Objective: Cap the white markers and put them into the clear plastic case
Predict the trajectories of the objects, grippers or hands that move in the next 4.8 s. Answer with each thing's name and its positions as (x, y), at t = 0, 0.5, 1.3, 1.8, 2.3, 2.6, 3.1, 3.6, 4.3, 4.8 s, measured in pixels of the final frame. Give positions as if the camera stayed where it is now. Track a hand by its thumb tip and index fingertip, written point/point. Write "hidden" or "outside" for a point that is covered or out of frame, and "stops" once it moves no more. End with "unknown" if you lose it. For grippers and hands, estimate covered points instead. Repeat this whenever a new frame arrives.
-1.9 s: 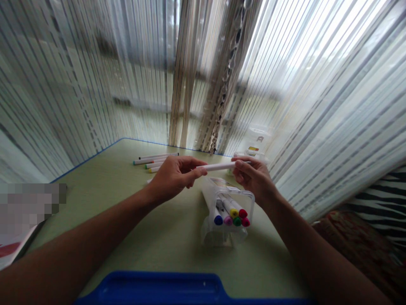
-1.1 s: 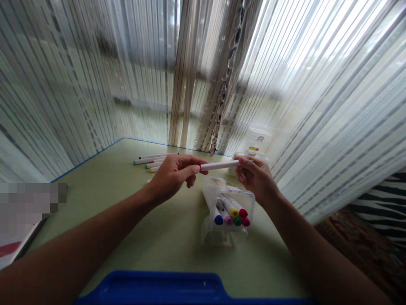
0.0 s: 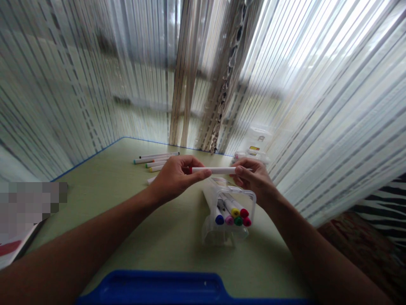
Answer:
white marker with red end and grey cap: (216, 170) (218, 168) (222, 165) (223, 165) (221, 163) (220, 165) (216, 169) (218, 168) (221, 166) (223, 165)
left hand: (212, 175)/(204, 174) (210, 172)/(207, 171) (209, 170)/(210, 167) (207, 169)/(211, 166) (205, 164)/(208, 163) (209, 169)/(208, 165) (211, 173)/(205, 172) (211, 172)/(207, 171) (211, 169)/(209, 166) (208, 167)/(211, 164)
right hand: (235, 168)/(235, 171) (234, 166)/(232, 166) (239, 159)/(238, 165) (240, 158)/(238, 163) (239, 161)/(236, 160) (237, 163)/(235, 162) (233, 170)/(230, 168) (234, 166)/(232, 166) (237, 160)/(236, 168) (238, 157)/(238, 166)

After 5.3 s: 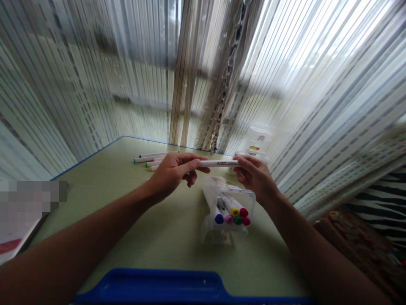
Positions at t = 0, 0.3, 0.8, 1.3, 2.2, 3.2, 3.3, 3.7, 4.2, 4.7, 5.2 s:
white marker with red end and grey cap: (221, 164) (220, 164) (217, 168) (217, 167) (221, 161) (222, 167) (222, 166) (222, 164) (219, 164) (211, 170) (207, 180)
left hand: (205, 162)/(210, 161) (205, 163)/(208, 163) (210, 170)/(206, 170) (210, 169)/(207, 169) (200, 162)/(205, 159) (210, 175)/(209, 174) (210, 175)/(210, 174) (211, 180)/(211, 176) (208, 178)/(211, 174) (206, 177)/(206, 173) (205, 174)/(207, 170)
right hand: (238, 159)/(236, 163) (235, 163)/(234, 163) (230, 170)/(229, 167) (231, 168)/(229, 165) (233, 165)/(234, 160) (231, 169)/(230, 161) (232, 169)/(229, 160) (233, 169)/(228, 158) (233, 175)/(229, 159) (227, 169)/(223, 163) (227, 167)/(224, 163)

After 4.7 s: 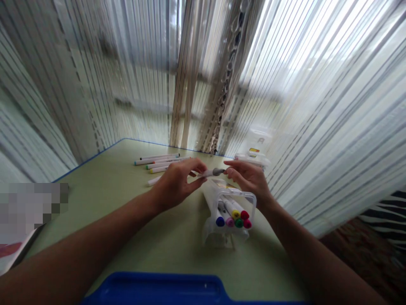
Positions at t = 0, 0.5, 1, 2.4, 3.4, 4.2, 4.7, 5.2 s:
white marker with red end and grey cap: (211, 173) (208, 182) (205, 178) (220, 168) (217, 170) (225, 174) (233, 176) (234, 175)
left hand: (206, 179)/(207, 175) (206, 177)/(207, 173) (208, 179)/(209, 173) (207, 175)/(212, 172) (214, 179)/(214, 167) (220, 187)/(226, 173) (217, 184)/(230, 174) (216, 182)/(229, 176)
right hand: (227, 171)/(223, 165) (228, 170)/(224, 165) (227, 170)/(224, 165) (234, 168)/(231, 160) (223, 181)/(226, 173) (223, 177)/(228, 170) stops

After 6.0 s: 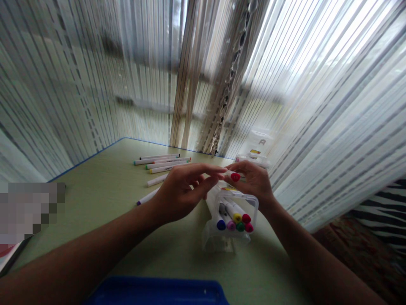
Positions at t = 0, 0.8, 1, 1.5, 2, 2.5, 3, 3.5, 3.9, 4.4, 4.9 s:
white marker with red end and grey cap: (231, 176) (218, 163) (224, 165) (224, 165) (224, 168) (219, 167) (219, 173) stops
left hand: (219, 182)/(227, 172) (208, 162)/(202, 159) (209, 167)/(204, 167) (211, 168)/(206, 162) (212, 175)/(211, 168) (207, 168)/(208, 165) (208, 174)/(207, 177) (208, 174)/(208, 169) stops
right hand: (223, 178)/(228, 172) (231, 173)/(232, 166) (237, 168)/(237, 161) (234, 172)/(236, 162) (231, 175)/(234, 164) (231, 176)/(234, 164) (229, 176)/(230, 169) (228, 179)/(231, 169) (228, 179)/(230, 169) stops

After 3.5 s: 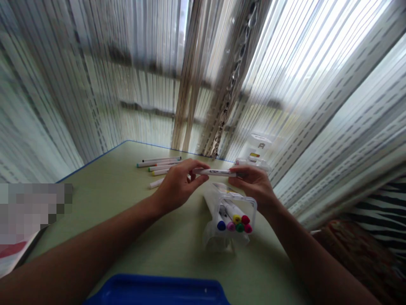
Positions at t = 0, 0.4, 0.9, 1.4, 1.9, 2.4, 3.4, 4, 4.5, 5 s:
white marker with red end and grey cap: (218, 173) (218, 173) (218, 173) (218, 174) (237, 163) (313, 267) (223, 216) (220, 207) (219, 203) (219, 203)
left hand: (209, 177)/(209, 171) (210, 177)/(210, 173) (209, 175)/(209, 171) (210, 176)/(209, 173) (206, 171)/(206, 167) (209, 173)/(206, 171) (206, 176)/(207, 172) (206, 176)/(207, 173) (206, 176)/(206, 173) (204, 176)/(194, 185)
right hand: (228, 182)/(231, 172) (229, 182)/(230, 172) (228, 183)/(229, 173) (228, 181)/(228, 173) (252, 159)/(251, 159) unknown

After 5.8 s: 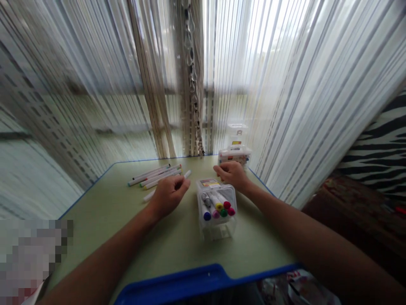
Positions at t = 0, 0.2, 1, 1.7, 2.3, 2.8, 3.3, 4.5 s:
white marker with red end and grey cap: (206, 197) (206, 197) (206, 197) (207, 199) (208, 199) (198, 184) (192, 177) hidden
clear plastic marker case with hinged lid: (216, 202) (216, 202) (216, 202) (216, 202) (216, 200) (206, 184) (197, 176) (201, 177)
left hand: (189, 182)/(179, 194) (191, 184)/(181, 195) (195, 194)/(185, 203) (204, 205)/(207, 181) (207, 206)/(208, 186) (197, 196)/(197, 178) (189, 190)/(189, 175) (189, 188)/(187, 172)
right hand: (215, 168)/(219, 179) (215, 168)/(218, 179) (214, 168)/(218, 180) (212, 170)/(217, 180) (211, 171)/(218, 182) (210, 178)/(220, 186) (230, 213)/(219, 216) (217, 172)/(210, 175)

